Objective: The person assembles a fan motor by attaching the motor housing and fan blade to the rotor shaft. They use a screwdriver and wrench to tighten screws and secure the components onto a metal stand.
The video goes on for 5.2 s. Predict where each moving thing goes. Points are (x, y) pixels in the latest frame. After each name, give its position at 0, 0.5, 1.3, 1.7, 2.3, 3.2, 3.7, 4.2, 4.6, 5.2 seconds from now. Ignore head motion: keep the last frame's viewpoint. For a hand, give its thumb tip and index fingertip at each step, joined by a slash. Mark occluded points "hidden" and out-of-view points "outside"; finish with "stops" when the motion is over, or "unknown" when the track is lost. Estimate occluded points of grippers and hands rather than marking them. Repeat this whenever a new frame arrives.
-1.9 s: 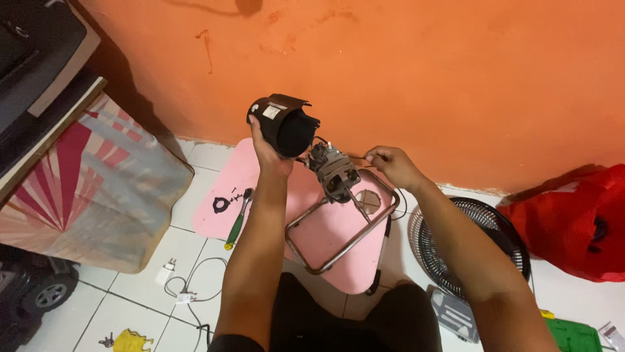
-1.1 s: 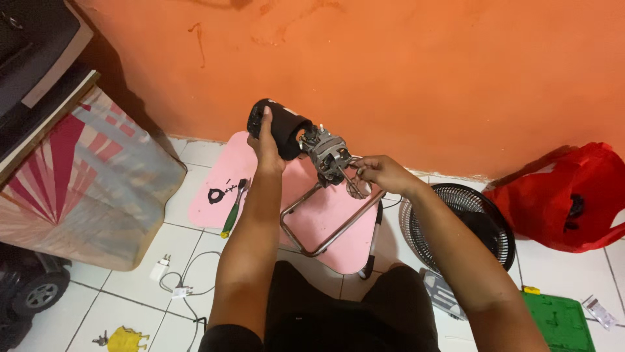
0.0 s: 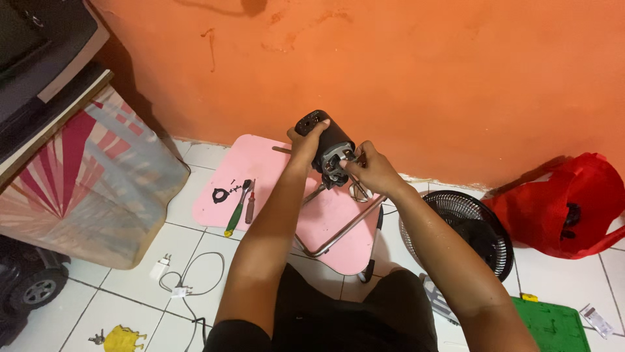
black motor housing: (327, 138) (327, 137) (326, 136) (324, 137) (325, 138) (324, 139) (310, 133) (305, 136) (308, 139) (299, 128)
left hand: (326, 121)/(300, 127) (325, 128)/(305, 126) (331, 136)/(301, 124) (331, 137)/(303, 125) (331, 140)/(302, 127) (329, 138)/(301, 131) (303, 122)/(292, 126) (289, 121)/(296, 137) (291, 124)/(303, 143) (282, 116)/(284, 126)
right hand: (342, 163)/(358, 157) (342, 163)/(358, 154) (344, 163)/(357, 140) (342, 163)/(353, 140) (343, 163)/(353, 141) (343, 164)/(351, 144) (343, 166)/(356, 145) (345, 165)/(352, 147) (349, 164)/(353, 149) (369, 163)/(367, 168)

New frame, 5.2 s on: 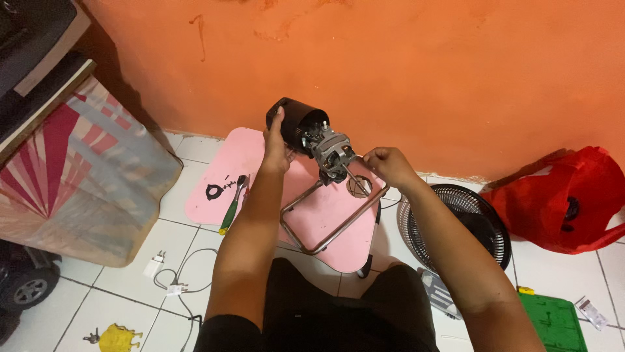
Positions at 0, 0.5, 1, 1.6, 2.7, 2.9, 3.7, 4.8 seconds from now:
black motor housing: (296, 122) (293, 116) (308, 118) (318, 127) (325, 134) (326, 135) (327, 137) (332, 141)
left hand: (278, 109)/(280, 120) (277, 104)/(270, 102) (296, 104)/(286, 107) (311, 112)/(304, 112) (318, 127)/(299, 122) (319, 130)/(300, 125) (323, 134)/(302, 129) (324, 133)/(307, 134)
right hand: (369, 158)/(367, 163) (364, 161)/(360, 163) (351, 153)/(355, 167) (350, 152)/(354, 166) (353, 150)/(354, 164) (353, 149)/(354, 164) (353, 149)/(354, 163) (353, 152)/(361, 157)

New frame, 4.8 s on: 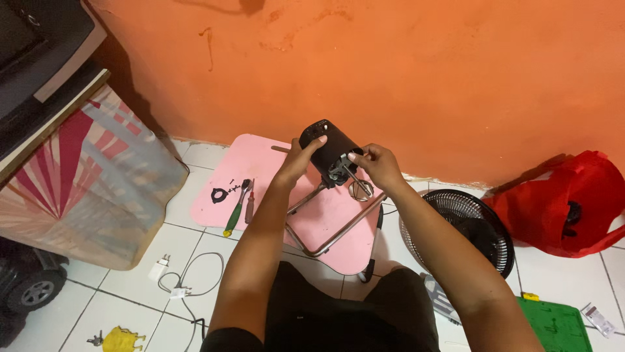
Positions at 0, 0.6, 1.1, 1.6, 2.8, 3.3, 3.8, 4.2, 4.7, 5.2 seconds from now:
black motor housing: (330, 147) (330, 146) (332, 142) (335, 146) (331, 153) (331, 153) (331, 153) (331, 153) (318, 142) (304, 139)
fan motor on metal stand: (335, 183) (333, 182) (330, 181) (332, 183) (333, 191) (333, 191) (333, 191) (333, 191) (322, 182) (306, 179)
black vented motor cover: hidden hidden hidden hidden hidden (471, 237) (471, 237) (476, 235) (423, 187) (374, 210)
left hand: (322, 139)/(307, 140) (318, 138)/(306, 133) (340, 167)/(306, 120) (337, 170)/(307, 120) (380, 227)/(384, 210) (440, 235)/(443, 220) (427, 228)/(433, 211) (380, 227)/(379, 214) (331, 241)/(325, 234) (300, 235)/(295, 228)
right hand: (351, 157)/(359, 162) (352, 161)/(357, 163) (361, 173)/(355, 169) (363, 182)/(357, 177) (429, 203)/(431, 191) (476, 245)/(484, 240) (465, 269)/(461, 248) (482, 244)/(485, 244) (433, 203)/(440, 199) (400, 213)/(400, 208)

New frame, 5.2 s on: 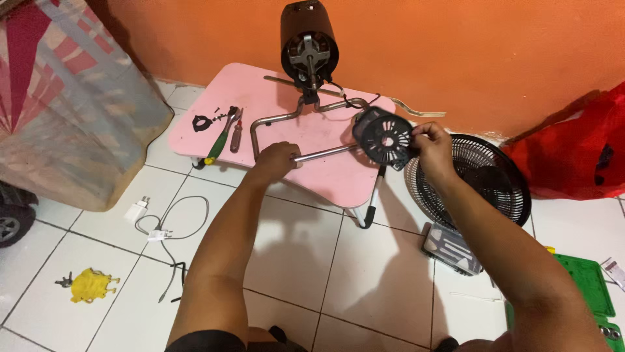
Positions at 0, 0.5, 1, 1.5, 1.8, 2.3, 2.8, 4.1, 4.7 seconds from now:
black vented motor cover: (384, 138) (338, 133) (332, 135) (332, 128) (328, 124) (326, 138) (333, 135) (316, 128) (315, 131)
left hand: (301, 167)/(297, 160) (321, 132)/(321, 124) (322, 132)/(324, 125) (299, 111)/(309, 117) (320, 139)/(313, 119) (307, 134)/(308, 123) (317, 120)/(319, 110) (298, 103)/(322, 104) (297, 102)/(319, 105)
right hand: (414, 138)/(414, 133) (368, 136)/(367, 132) (363, 106)/(366, 98) (350, 113)/(359, 92) (348, 109)/(355, 91) (348, 105)/(343, 102) (340, 107)/(338, 102) (340, 104)/(338, 103) (339, 95)/(335, 96)

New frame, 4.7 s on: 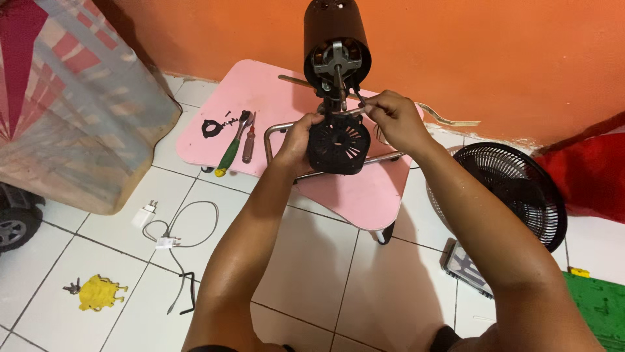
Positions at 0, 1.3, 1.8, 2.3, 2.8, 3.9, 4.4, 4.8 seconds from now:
black vented motor cover: (338, 145) (339, 146) (340, 145) (335, 144) (338, 135) (310, 133) (305, 125) (305, 127)
left hand: (320, 114)/(344, 118) (324, 116)/(343, 117) (321, 113)/(342, 114) (317, 113)/(337, 120) (318, 121)/(333, 116) (261, 142)/(259, 133) (221, 137)/(215, 127) (236, 124)/(237, 123)
right hand: (367, 108)/(362, 108) (366, 106)/(361, 107) (365, 106)/(363, 108) (372, 111)/(361, 104) (371, 115)/(360, 106) (302, 166)/(309, 157) (294, 170)/(299, 149) (295, 170)/(298, 147)

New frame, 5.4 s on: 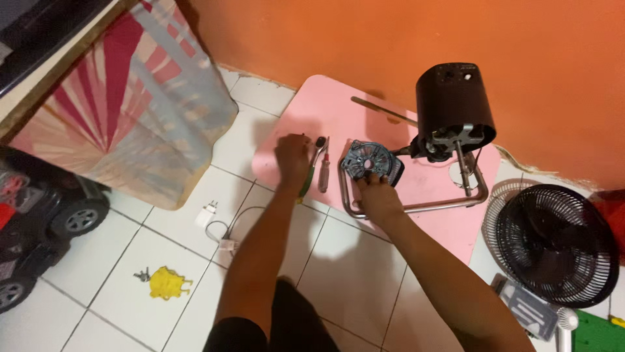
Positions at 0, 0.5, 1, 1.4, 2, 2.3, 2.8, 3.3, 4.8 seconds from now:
black vented motor cover: (371, 163) (373, 163) (373, 163) (372, 162) (373, 163) (372, 160) (368, 160) (365, 161) (393, 179)
red-handled screwdriver: (324, 169) (324, 169) (334, 160) (335, 156) (332, 154) (334, 152) (333, 153) (344, 146) (434, 208)
left hand: (307, 147)/(308, 143) (335, 178)/(339, 172) (337, 179)/(339, 171) (338, 175)/(340, 172) (331, 162)/(334, 155) (337, 165)/(340, 159) (337, 166)/(338, 165) (348, 159)/(345, 155) (421, 185)/(420, 184)
right hand: (356, 205)/(362, 180) (357, 205)/(364, 182) (360, 203)/(364, 180) (360, 203)/(364, 179) (361, 203)/(367, 177) (359, 198)/(364, 178) (354, 182)/(353, 175) (373, 170)/(383, 160) (434, 192)/(430, 191)

